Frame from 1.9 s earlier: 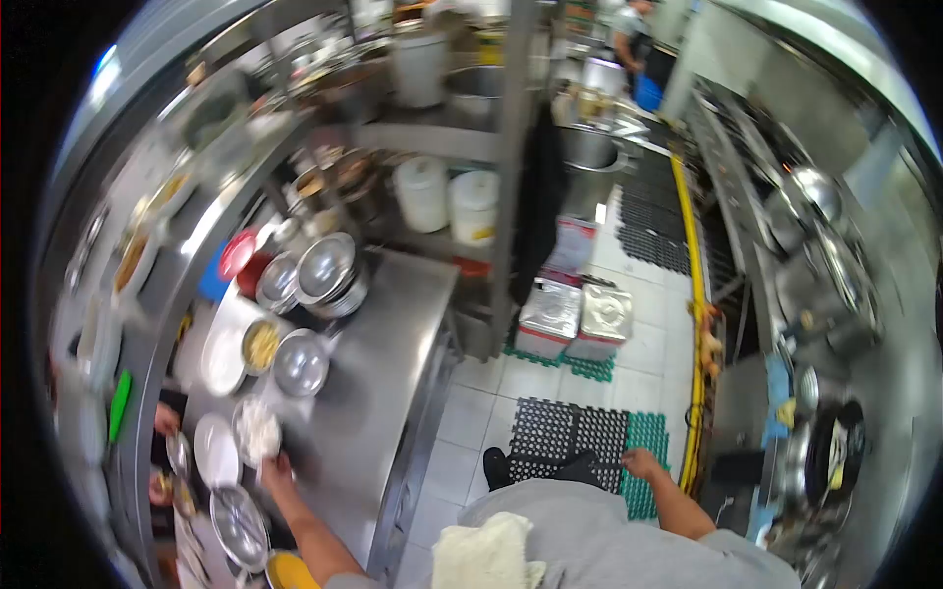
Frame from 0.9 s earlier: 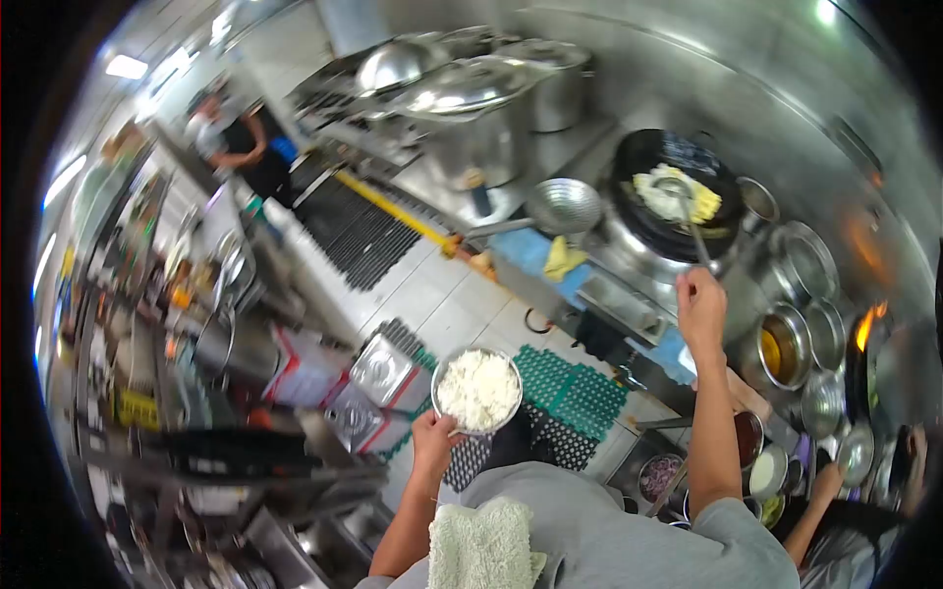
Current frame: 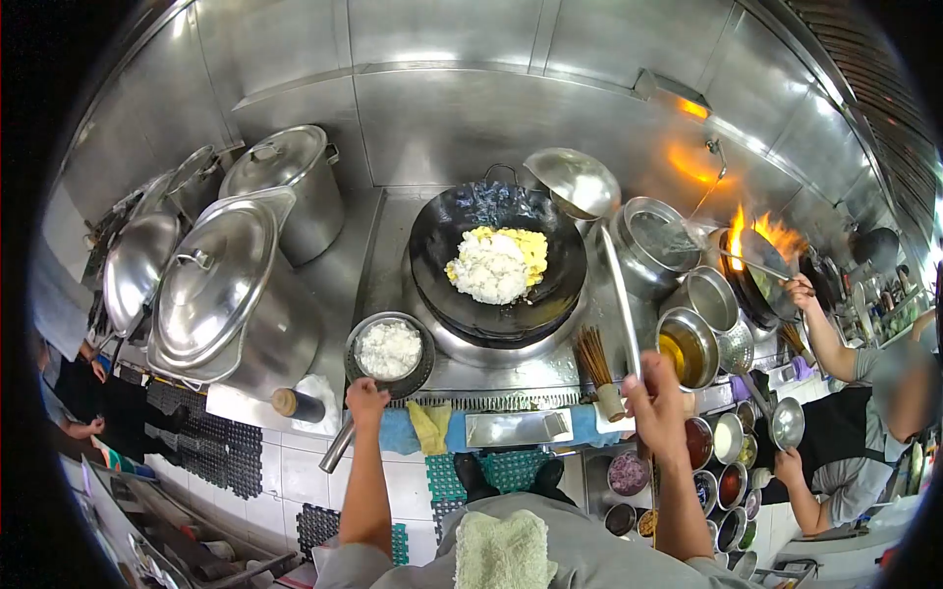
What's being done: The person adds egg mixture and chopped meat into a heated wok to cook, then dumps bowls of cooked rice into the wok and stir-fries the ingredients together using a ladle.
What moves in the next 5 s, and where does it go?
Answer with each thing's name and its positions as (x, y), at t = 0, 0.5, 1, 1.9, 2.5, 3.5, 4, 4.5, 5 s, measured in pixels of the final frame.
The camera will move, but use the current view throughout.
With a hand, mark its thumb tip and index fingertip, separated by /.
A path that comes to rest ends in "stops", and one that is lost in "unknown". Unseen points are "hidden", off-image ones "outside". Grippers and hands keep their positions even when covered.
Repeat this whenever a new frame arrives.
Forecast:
small steel rice bowl: (389, 349) (387, 353) (387, 353) (387, 353) (387, 353) (387, 353) (387, 353) (390, 351) (377, 334)
long steel ladle with wooden handle: (613, 265) (545, 278) (554, 238) (539, 295) (541, 307) (534, 324) (537, 278) (524, 291) (542, 278)
yellow cloth: (429, 426) (449, 420) (474, 445) (482, 356) (482, 407) (478, 338) (351, 381) (344, 362) (331, 356)
large black wok: (498, 261) (498, 261) (498, 261) (497, 273) (497, 301) (497, 266) stops
left hand: (374, 386)/(374, 384) (451, 432)/(436, 424) (454, 431)/(479, 421) (503, 350)/(505, 354) (502, 397)/(500, 391) (498, 334)/(496, 342) (376, 377)/(364, 372) (362, 370)/(340, 360) (365, 358)/(340, 343)
right hand: (633, 379)/(635, 362) (588, 324)/(579, 295) (593, 299)/(586, 273) (573, 343)/(567, 313) (563, 355)/(564, 326) (563, 375)/(563, 346) (561, 333)/(559, 308) (561, 324)/(555, 301) (572, 324)/(568, 299)

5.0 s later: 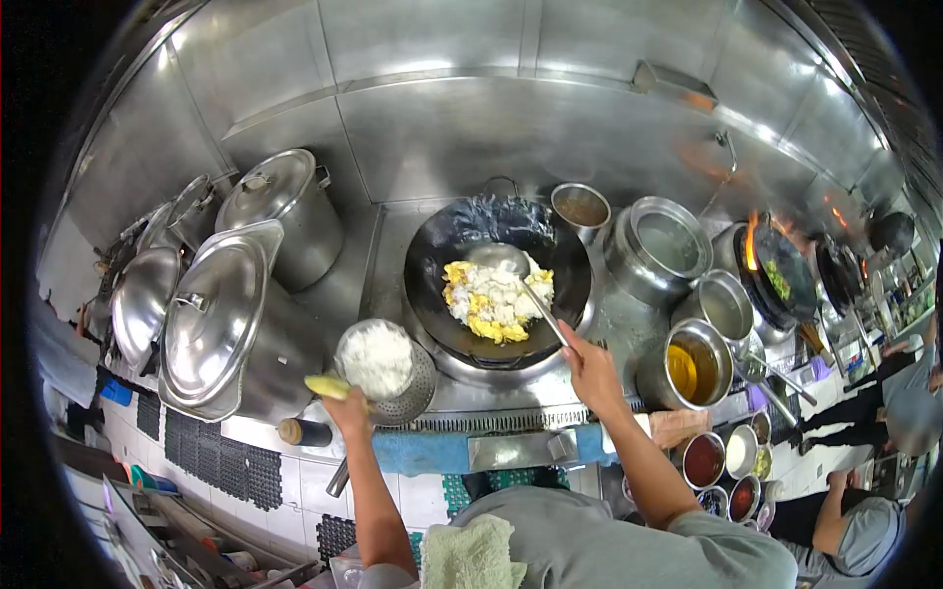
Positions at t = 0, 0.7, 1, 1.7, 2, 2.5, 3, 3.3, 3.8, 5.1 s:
small steel rice bowl: (376, 361) (507, 249) (518, 248) (395, 277) (380, 287) (389, 325) (547, 474) (617, 585) outside hidden
long steel ladle with wooden handle: (536, 302) (591, 336) (573, 314) (534, 292) (534, 270) (542, 329) (556, 363) (574, 393) stops
yellow cloth: (330, 387) (504, 256) (493, 257) (350, 292) (328, 322) (342, 369) (492, 447) (619, 553) outside outside
left hand: (362, 388)/(339, 373) (487, 260)/(498, 241) (483, 262)/(488, 232) (368, 303)/(343, 283) (354, 327)/(322, 308) (371, 365)/(348, 355) (506, 471)/(496, 437) (605, 574)/(627, 552) outside outside
right hand: (568, 351)/(563, 325) (637, 391)/(641, 363) (624, 365)/(622, 337) (578, 341)/(564, 314) (566, 332)/(555, 311) (568, 374)/(556, 346) (598, 483)/(605, 461) outside/(658, 581) unknown

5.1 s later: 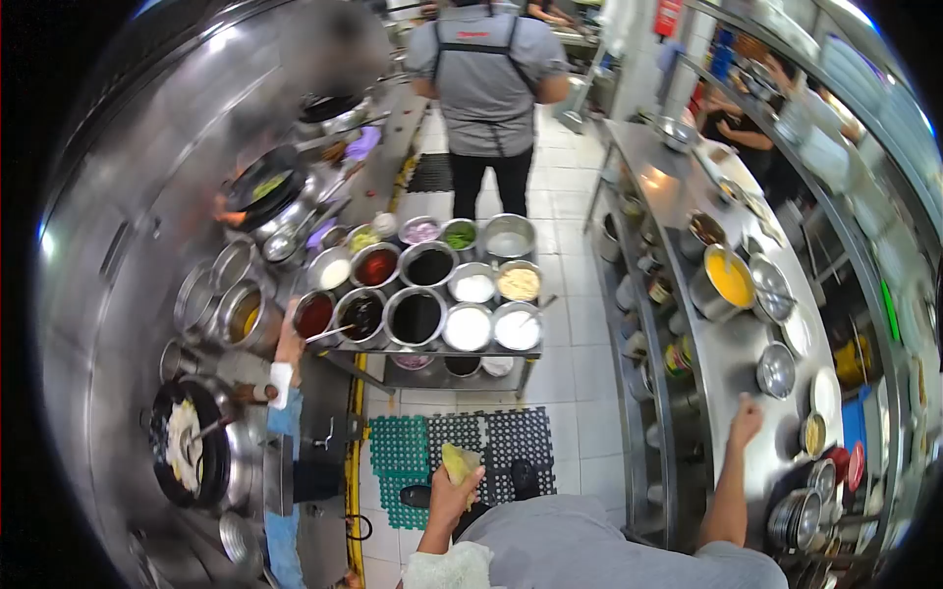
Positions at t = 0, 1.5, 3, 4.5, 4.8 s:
long steel ladle with wooden handle: (208, 430) (121, 380) (176, 425) (183, 448) (174, 451)
yellow cloth: (460, 467) (249, 518) (206, 481) (209, 488) (222, 490)
left hand: (481, 473)/(470, 469) (241, 512)/(251, 506) (201, 468)/(205, 467) (209, 476)/(210, 474) (220, 479)/(220, 475)
right hand: (743, 397)/(740, 414) (147, 400)/(139, 391) (188, 425)/(176, 421) (187, 443)/(181, 440) (182, 455)/(178, 454)

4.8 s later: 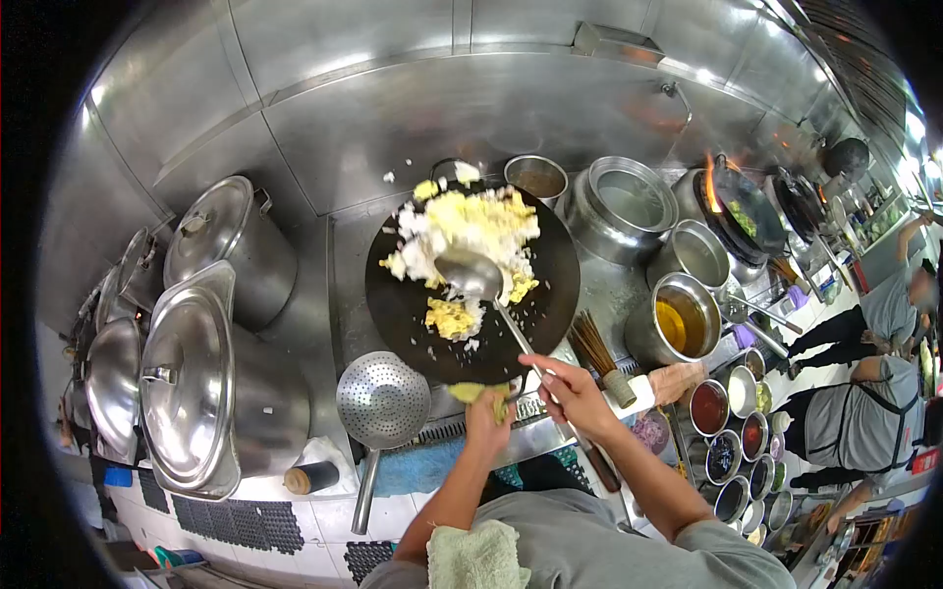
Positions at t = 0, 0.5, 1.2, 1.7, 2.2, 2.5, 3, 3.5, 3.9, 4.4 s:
long steel ladle with wooden handle: (510, 324) (497, 255) (455, 304) (483, 175) (442, 242) (465, 255) (461, 286) (467, 287) (479, 279) (482, 252)
yellow cloth: (477, 395) (476, 383) (462, 382) (462, 361) (461, 359) (463, 360) (463, 404) (469, 451) (472, 435) (460, 359)
large black wok: (473, 283) (468, 284) (438, 302) (454, 270) (457, 258) (452, 260) (442, 309) (442, 346) (451, 329) (459, 279)
left hand: (494, 388)/(498, 384) (497, 377)/(500, 378) (484, 383)/(486, 385) (482, 356)/(485, 357) (483, 350)/(484, 357) (485, 354)/(486, 359) (488, 407)/(488, 406) (497, 437)/(495, 433) (497, 426)/(493, 418) (480, 351)/(483, 355)
right hand: (547, 382)/(530, 356) (492, 158)/(503, 188) (454, 126)/(473, 185) outside/(513, 23) (416, 123)/(428, 153) (450, 138)/(466, 171) (464, 150)/(481, 189) (484, 133)/(498, 183) (512, 119)/(519, 175) (491, 121)/(503, 155)

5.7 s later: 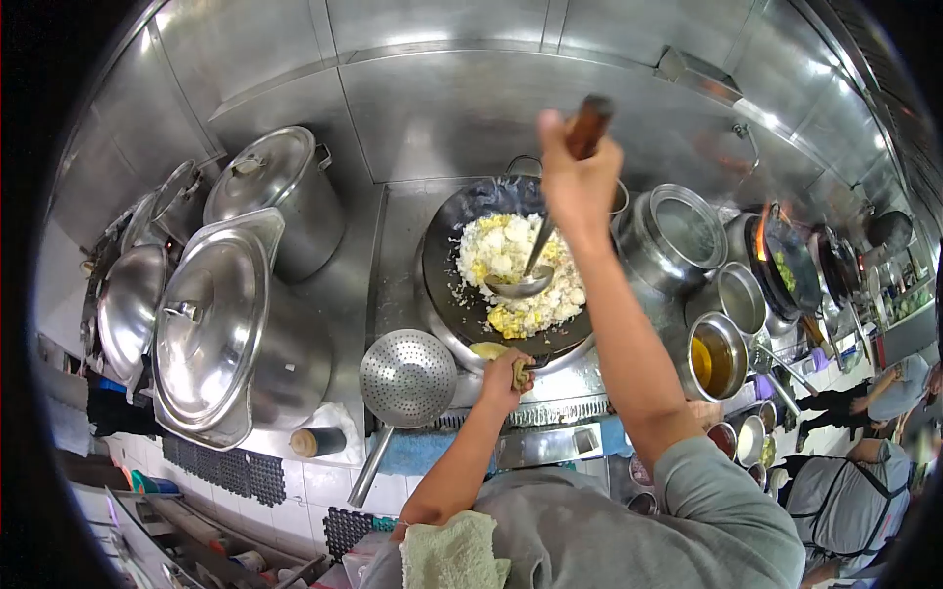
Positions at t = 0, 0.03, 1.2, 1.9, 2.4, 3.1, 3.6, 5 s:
long steel ladle with wooden handle: (539, 244) (549, 239) (572, 271) (573, 221) (531, 249) (576, 256) (556, 327) (558, 223)
yellow cloth: (498, 355) (499, 354) (492, 416) (497, 356) (497, 356) (498, 411) (496, 379) (498, 354)
large black wok: (514, 269) (517, 269) (518, 303) (521, 268) (522, 270) (520, 297) (511, 291) (519, 265)
left hand: (521, 354)/(524, 359) (522, 352)/(525, 357) (518, 411)/(519, 408) (519, 353)/(521, 358) (520, 353)/(522, 358) (524, 400)/(526, 402) (518, 388)/(521, 389) (519, 352)/(521, 356)
right hand: (546, 118)/(557, 160) (563, 103)/(573, 148) (628, 139)/(627, 193) (597, 85)/(606, 130) (530, 125)/(546, 169) (600, 96)/(603, 150) (591, 181)/(599, 234) (572, 111)/(575, 152)

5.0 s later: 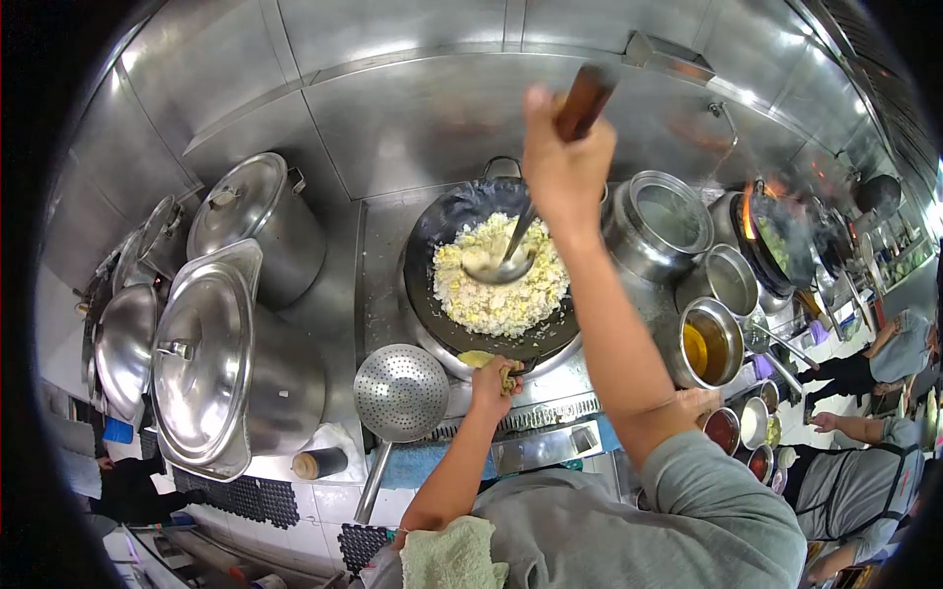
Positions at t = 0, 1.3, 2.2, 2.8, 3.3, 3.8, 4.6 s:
long steel ladle with wooden handle: (520, 231) (507, 258) (532, 321) (562, 213) (512, 219) (501, 266) (505, 284)
yellow cloth: (485, 362) (484, 362) (481, 432) (487, 365) (484, 364) (485, 363) (479, 425)
large black wok: (498, 271) (503, 274) (499, 320) (500, 279) (499, 271) (499, 275) (489, 311)
left hand: (506, 358)/(508, 362) (508, 360)/(511, 365) (511, 425)/(513, 423) (508, 365)/(511, 368) (505, 360)/(508, 363) (507, 359)/(512, 363) (506, 419)/(506, 418)
right hand: (522, 113)/(531, 155) (492, 149)/(515, 190) (561, 129)/(582, 200) outside/(627, 53) (510, 96)/(524, 142) (485, 156)/(504, 192) (529, 156)/(540, 203)

